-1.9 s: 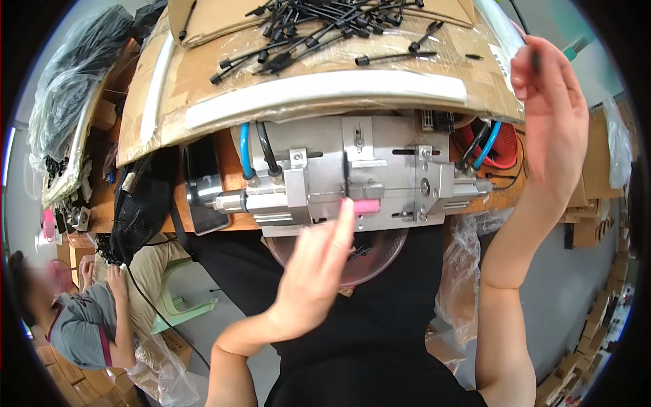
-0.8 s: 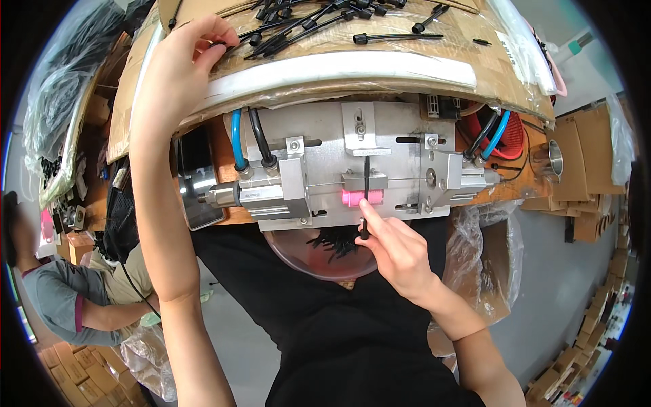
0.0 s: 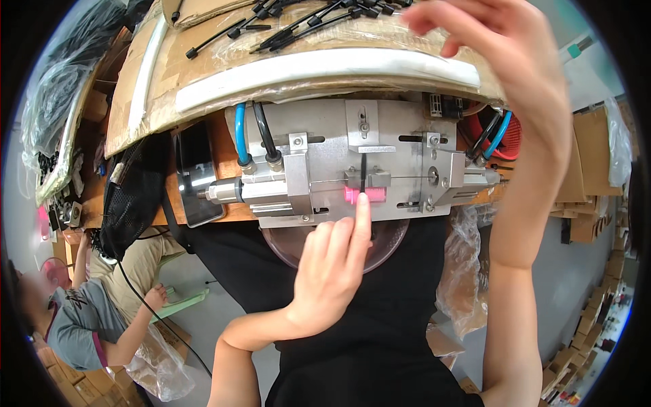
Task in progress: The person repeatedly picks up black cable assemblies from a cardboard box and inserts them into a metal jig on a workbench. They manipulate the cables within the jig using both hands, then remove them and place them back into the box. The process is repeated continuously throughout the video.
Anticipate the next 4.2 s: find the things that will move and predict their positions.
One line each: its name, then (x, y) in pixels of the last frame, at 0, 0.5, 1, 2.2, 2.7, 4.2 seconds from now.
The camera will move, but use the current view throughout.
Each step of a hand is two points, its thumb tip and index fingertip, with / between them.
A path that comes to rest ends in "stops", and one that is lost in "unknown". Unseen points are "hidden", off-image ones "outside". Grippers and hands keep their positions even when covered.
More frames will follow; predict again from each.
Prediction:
black cable assembly: (436, 146) (441, 217) (370, 193) hidden hidden hidden
black cable assembly: (217, 38) (217, 38) (207, 58) (281, 179) hidden hidden
black cable assembly: (436, 21) (436, 21) (436, 21) (372, 193) (447, 141) hidden
left hand: (356, 241)/(364, 197) (350, 238)/(367, 184) (178, 94)/(185, 76) (294, 222)/(274, 159) (395, 206)/(428, 133) (197, 95)/(198, 71)
right hand: (427, 6)/(417, 0) (423, 223)/(437, 195) (366, 242)/(368, 195) (367, 234)/(371, 198) (425, 154)/(415, 152) (348, 16)/(340, 3)

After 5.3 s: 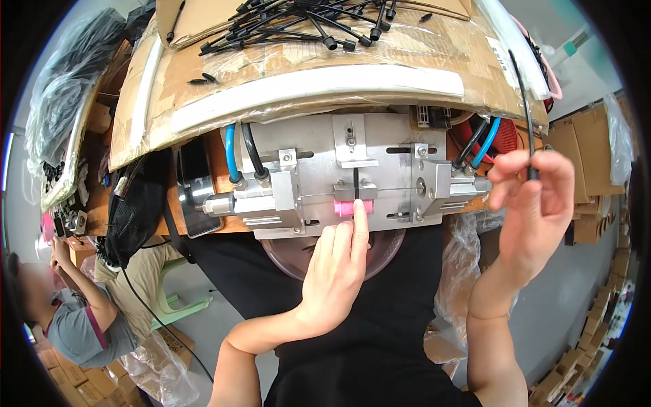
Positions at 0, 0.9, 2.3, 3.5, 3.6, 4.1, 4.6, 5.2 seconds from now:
black cable assembly: (525, 110) (353, 211) hidden hidden hidden hidden hidden hidden
black cable assembly: hidden hidden (505, 120) (352, 209) (352, 209) (352, 209) (352, 209) hidden
black cable assembly: hidden hidden hidden (289, 42) (300, 63) (374, 155) (366, 154) (484, 123)
black cable assembly: hidden hidden hidden hidden hidden (338, 81) (303, 26) (350, 192)
left hand: (356, 246)/(361, 202) (308, 190)/(306, 120) (342, 251)/(355, 202) (318, 112)/(330, 84) (290, 105)/(295, 89) (297, 95)/(316, 77) (272, 34)/(286, 18) (350, 243)/(352, 202)
right hand: (525, 182)/(531, 154) (377, 229)/(366, 188) (496, 204)/(505, 174) (337, 18)/(339, 8) (357, 21)/(358, 11) (392, 6)/(396, 4) (384, 157)/(385, 147) (569, 173)/(506, 102)

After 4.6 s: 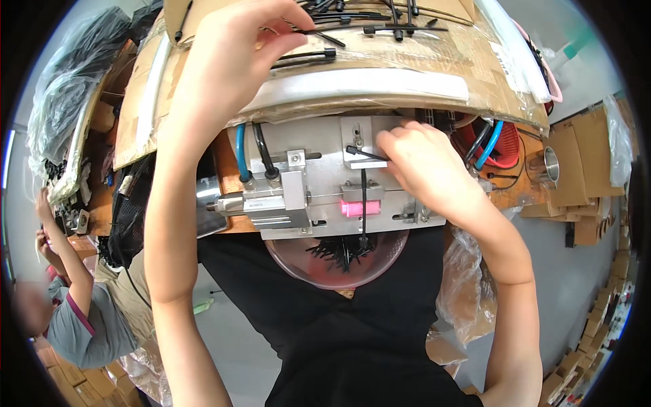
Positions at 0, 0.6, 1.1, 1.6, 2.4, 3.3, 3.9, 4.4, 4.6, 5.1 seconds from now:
black cable assembly: (374, 156) (489, 126) (404, 180) (361, 205) hidden hidden hidden hidden hidden hidden
black cable assembly: (317, 31) (359, 193) (359, 196) hidden hidden hidden hidden hidden hidden hidden
black cable assembly: (300, 62) (300, 62) (300, 62) (300, 62) (355, 201) hidden hidden hidden hidden hidden
black cable assembly: (405, 28) (405, 28) (405, 28) (405, 28) (468, 25) (361, 204) hidden hidden hidden hidden
black cable assembly: (300, 55) (300, 55) (300, 55) (300, 55) (300, 55) (347, 62) (363, 194) hidden hidden hidden
black cable assembly: hidden hidden hidden hidden hidden hidden hidden (257, 51) (268, 65) (311, 63)
left hand: (288, 37)/(301, 22) (358, 243)/(361, 202) (358, 252)/(361, 203) (330, 252)/(332, 196) (346, 254)/(359, 208) (355, 68)/(333, 54) (359, 247)/(366, 201) (230, 62)/(230, 50) (250, 62)/(254, 54) (326, 81)/(304, 54)
right hand: (391, 159)/(392, 149) (567, 171)/(508, 106) (416, 243)/(426, 220) (362, 250)/(362, 211) (493, 36)/(471, 14) (360, 247)/(361, 208) (428, 225)/(439, 194) outside outside/(316, 1) (366, 3)/(340, 2)

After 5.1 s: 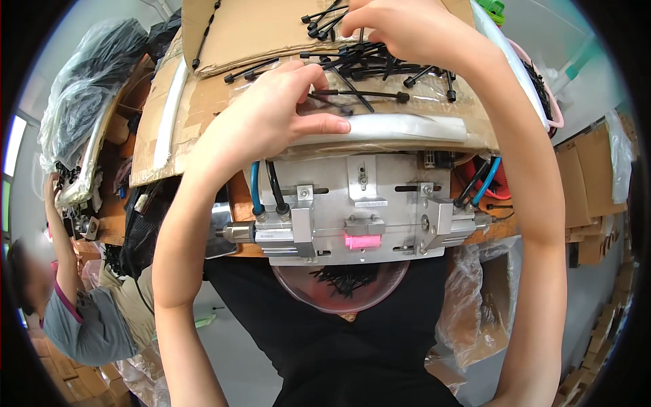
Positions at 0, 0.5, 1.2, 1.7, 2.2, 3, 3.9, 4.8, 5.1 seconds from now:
black cable assembly: (323, 101) (274, 96) (369, 226) hidden hidden hidden hidden hidden hidden
black cable assembly: hidden hidden (519, 154) (367, 236) (368, 239) (368, 239) (368, 239) hidden hidden
black cable assembly: (251, 69) (251, 69) (251, 69) (271, 68) (274, 72) (246, 88) (241, 100) hidden hidden
left hand: (337, 119)/(317, 91) (271, 176)/(271, 145) (356, 280)/(375, 234) (229, 80)/(236, 71) (255, 75)/(262, 61) (222, 95)/(237, 79) (223, 108)/(221, 96) (274, 95)/(274, 81) (407, 34)/(429, 26)
right hand: (377, 40)/(353, 38) outside (489, 232)/(506, 208) (362, 274)/(367, 240) (397, 70)/(390, 60) (295, 72)/(295, 68) (268, 94)/(263, 86) (516, 26)/(503, 14) (519, 32)/(514, 25)

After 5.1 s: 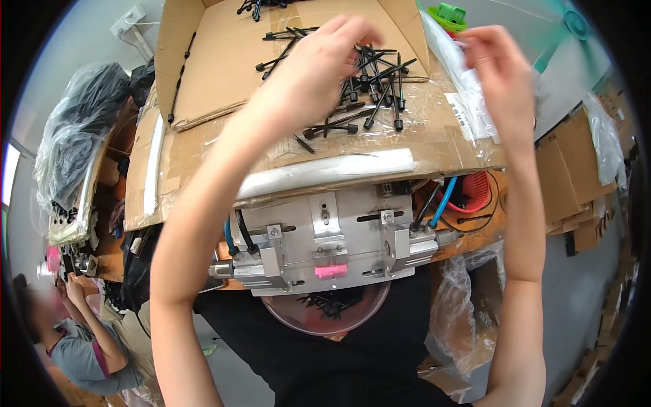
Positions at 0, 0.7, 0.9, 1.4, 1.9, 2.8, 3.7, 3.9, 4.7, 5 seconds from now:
black cable assembly: hidden (249, 54) (216, 112) (338, 253) (341, 272) hidden hidden hidden hidden hidden
black cable assembly: hidden (371, 107) (380, 55) (504, 85) (353, 265) hidden hidden hidden hidden hidden
black cable assembly: hidden (265, 125) (265, 125) (265, 125) (265, 125) (234, 158) (335, 257) (329, 282) hidden hidden
black cable assembly: hidden hidden hidden hidden hidden (340, 118) (381, 269) (341, 266) hidden hidden
black cable assembly: hidden hidden hidden hidden hidden hidden hidden hidden (274, 121) (248, 170)
black cable assembly: hidden hidden hidden hidden hidden hidden hidden hidden (326, 122) (301, 119)
left hand: (353, 74)/(371, 63) (225, 88)/(227, 80) (197, 170)/(195, 144) (345, 297)/(341, 263) (327, 311)/(315, 270) (212, 184)/(219, 170) (337, 304)/(332, 264) (324, 313)/(314, 271) (264, 113)/(266, 106) (250, 183)/(249, 165)
right hand: (468, 45)/(463, 38) (382, 108)/(374, 103) (398, 61)/(391, 52) (546, 134)/(518, 97) (352, 302)/(351, 274) (371, 119)/(372, 106) (369, 295)/(376, 263) (342, 301)/(340, 270) (363, 138)/(363, 132) (307, 123)/(311, 115)

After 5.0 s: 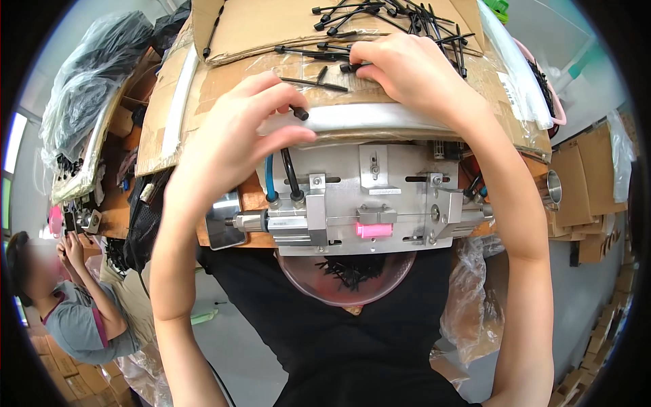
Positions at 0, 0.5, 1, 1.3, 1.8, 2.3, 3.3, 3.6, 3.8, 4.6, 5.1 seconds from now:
black cable assembly: (296, 110) (377, 218) (382, 228) hidden hidden hidden hidden hidden hidden hidden hidden
black cable assembly: (358, 66) (553, 59) (418, 223) (378, 227) hidden hidden hidden hidden hidden hidden hidden
black cable assembly: (308, 82) (308, 82) (308, 82) (318, 80) (375, 221) hidden hidden hidden hidden hidden hidden
black cable assembly: hidden (374, 77) (374, 77) (374, 77) (328, 65) (468, 220) (378, 226) (374, 243) hidden hidden hidden
black cable assembly: hidden hidden hidden hidden hidden hidden (279, 132) (354, 211) (379, 219) hidden hidden
black cable assembly: hidden hidden hidden hidden hidden hidden hidden hidden hidden (347, 44) (473, 44)
left hand: (297, 123)/(298, 103) (362, 272)/(377, 230) (339, 197)/(359, 173) (272, 89)/(282, 87) (367, 274)/(379, 231) (376, 219)/(392, 170) (282, 191)/(270, 163) (351, 273)/(358, 227) (365, 273)/(381, 228) (302, 50)/(311, 33) (276, 115)/(280, 79)
right hand: (362, 72)/(367, 65) (582, 79)/(548, 49) (397, 268)/(415, 234) (370, 266)/(378, 229) (347, 54)/(352, 54) (459, 268)/(469, 192) (381, 267)/(379, 234) (387, 274)/(401, 235) (411, 272)/(429, 235) (365, 49)/(371, 44) (495, 62)/(478, 53)

